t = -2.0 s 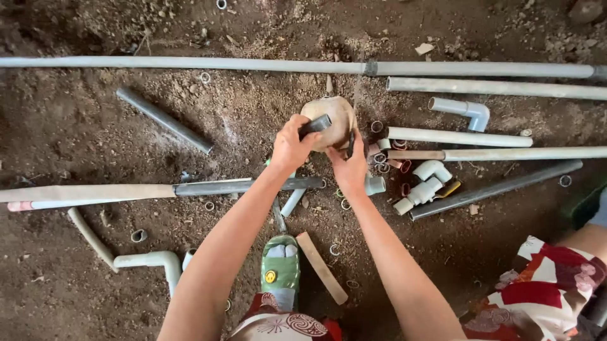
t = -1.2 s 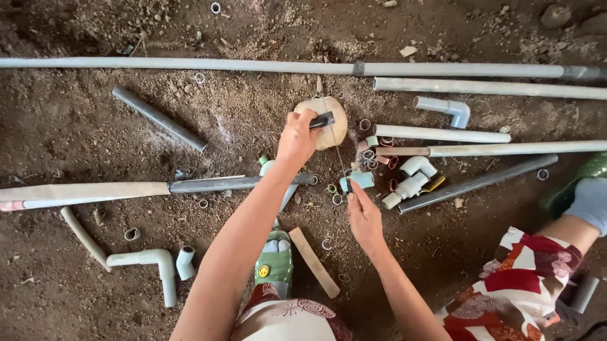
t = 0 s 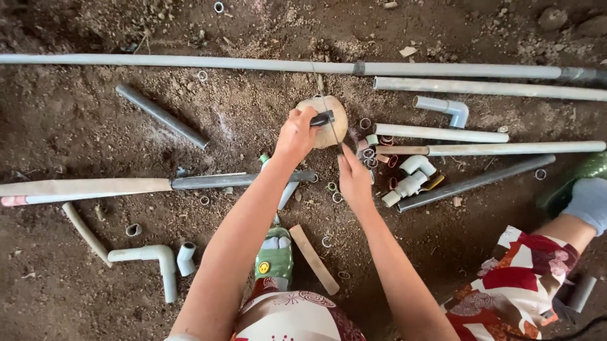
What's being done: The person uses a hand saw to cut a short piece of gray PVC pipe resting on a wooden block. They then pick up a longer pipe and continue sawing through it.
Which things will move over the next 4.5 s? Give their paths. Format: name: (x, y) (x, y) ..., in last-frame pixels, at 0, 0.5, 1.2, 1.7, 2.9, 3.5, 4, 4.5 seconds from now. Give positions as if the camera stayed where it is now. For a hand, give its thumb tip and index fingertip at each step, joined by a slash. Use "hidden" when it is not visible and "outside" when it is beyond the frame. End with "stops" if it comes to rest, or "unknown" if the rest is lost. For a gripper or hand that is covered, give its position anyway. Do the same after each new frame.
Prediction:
short dark gray PVC pipe piece: (320, 118) (322, 119) (322, 117) (320, 116) (260, 155) (256, 185) (270, 173) (269, 176)
hand saw with black handle: (333, 128) (343, 156) (342, 151) (337, 143) (301, 220) stops
left hand: (316, 130)/(314, 117) (317, 130)/(315, 117) (319, 128)/(316, 116) (314, 128)/(315, 115) (264, 161)/(250, 158) (257, 191)/(246, 171) (278, 174)/(273, 163) (314, 191)/(314, 185)
right hand: (341, 160)/(343, 146) (351, 192)/(353, 176) (350, 186)/(353, 169) (343, 175)/(346, 157) (320, 189)/(319, 177) (299, 153)/(295, 141) (313, 171)/(311, 167) (407, 150)/(401, 117)

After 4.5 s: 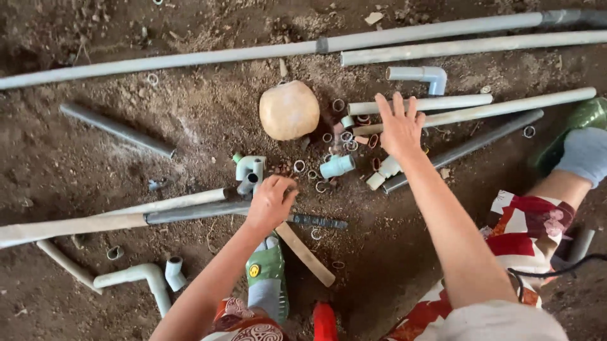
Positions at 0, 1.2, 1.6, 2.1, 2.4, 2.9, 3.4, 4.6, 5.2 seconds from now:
bunch of cut pipe rings: (345, 137) (345, 137) (345, 137) (345, 137) (316, 166) (327, 169) (324, 167) (346, 183) (337, 178)
long white pipe with brown end: (476, 113) (531, 98) stops
left hand: (295, 191)/(295, 186) (295, 192)/(294, 186) (293, 191)/(287, 178) (297, 187)/(279, 166) (298, 190)/(280, 162) (312, 192)/(297, 143) (318, 182)/(314, 151) (346, 200)/(349, 179) (308, 143)/(316, 136)
right hand: (390, 133)/(380, 99) (429, 124)/(440, 101) (364, 169)/(371, 139) (358, 96)/(352, 87) (315, 141)/(314, 139) (347, 140)/(365, 140) (318, 181)/(321, 151) (343, 150)/(324, 157) (331, 142)/(321, 145)

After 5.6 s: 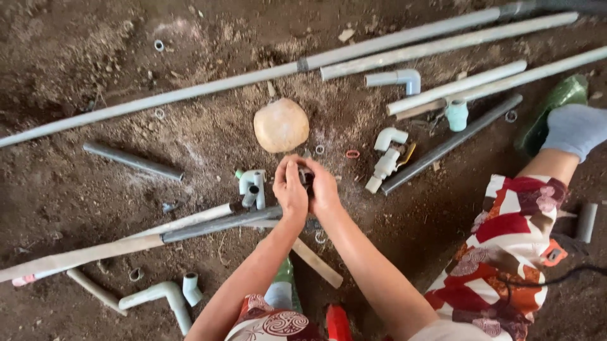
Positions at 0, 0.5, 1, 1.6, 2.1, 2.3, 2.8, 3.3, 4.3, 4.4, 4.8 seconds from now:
bunch of cut pipe rings: (306, 180) (300, 179) (317, 184) (339, 184) hidden hidden hidden hidden hidden hidden hidden
small handful of pipe rings and scraps: hidden hidden hidden hidden (325, 165) (325, 165) (325, 165) (301, 162) (338, 201) (342, 203) hidden
left hand: (292, 161)/(296, 157) (286, 159)/(284, 154) (328, 177)/(308, 152) (282, 214)/(283, 207) (287, 205)/(282, 196) (294, 204)/(291, 198) (295, 192)/(283, 169) (296, 193)/(297, 186) (332, 220)/(328, 215) (334, 226)/(331, 218) (327, 214)/(323, 206)
right hand: (304, 157)/(296, 163) (300, 158)/(294, 165) (315, 160)/(308, 169) (344, 184)/(330, 183) unknown

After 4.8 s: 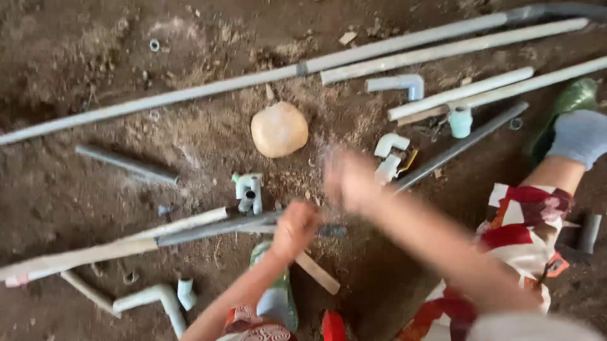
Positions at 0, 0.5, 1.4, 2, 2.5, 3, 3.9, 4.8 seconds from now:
short dark gray PVC pipe piece: (247, 201) (247, 201) (232, 175) (256, 139) (262, 125) (268, 122) stops
hand saw with black handle: (272, 229) (272, 229) (282, 221) (291, 216) (307, 232) (304, 173) (279, 141) (260, 119)
left hand: (322, 214)/(318, 205) (225, 173)/(225, 175) (246, 176)/(242, 169) (264, 142)/(253, 137) (278, 130)/(267, 121) (282, 121)/(274, 115) stops
right hand: (331, 192)/(329, 195) (321, 150)/(323, 153) (311, 233)/(309, 221) (319, 227)/(316, 221) (345, 257)/(338, 241) (334, 194)/(332, 176) (311, 168)/(311, 158) (294, 142)/(295, 130)

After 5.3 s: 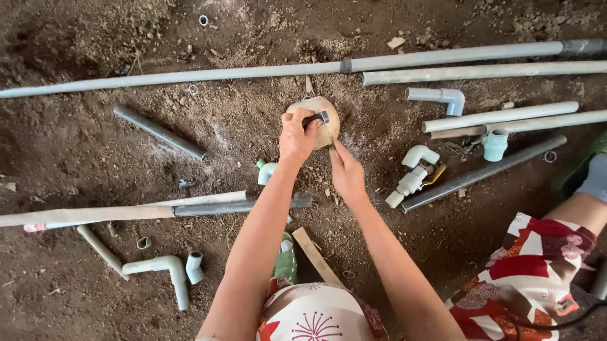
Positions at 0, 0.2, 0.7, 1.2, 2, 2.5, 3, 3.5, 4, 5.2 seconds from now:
hand saw with black handle: (328, 130) (326, 125) (323, 120) (332, 136) (327, 124) (325, 125) (333, 138) (337, 151) (336, 150) (339, 155)
right hand: (334, 154)/(335, 140) (331, 150)/(332, 137) (330, 144)/(332, 130) (338, 164)/(341, 149) (334, 149)/(336, 135) (333, 151)/(335, 137) (339, 166)/(342, 151) (344, 182)/(346, 164) (343, 178)/(344, 160) (347, 185)/(348, 167)

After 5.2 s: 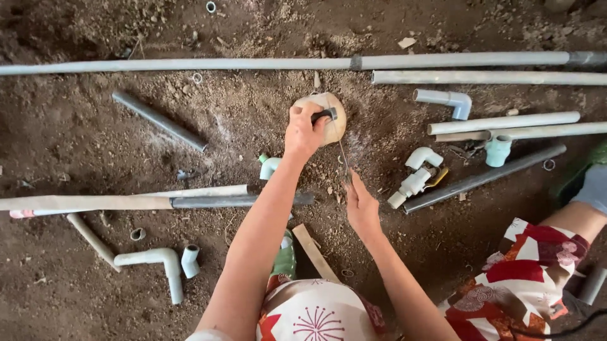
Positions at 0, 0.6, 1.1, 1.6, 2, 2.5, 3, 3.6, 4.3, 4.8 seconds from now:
hand saw with black handle: (343, 154) (340, 139) (337, 130) (332, 116) (340, 136) (344, 146) (336, 125) (337, 120) (339, 131) (329, 115)
right hand: (350, 185)/(351, 167) (345, 169)/(347, 151) (344, 159)/(346, 143) (338, 140)/(340, 124) (344, 161)/(346, 145) (348, 169)/(351, 152) (341, 150)/(342, 133) (342, 144)/(343, 128) (345, 160)/(346, 143) (336, 138)/(338, 124)

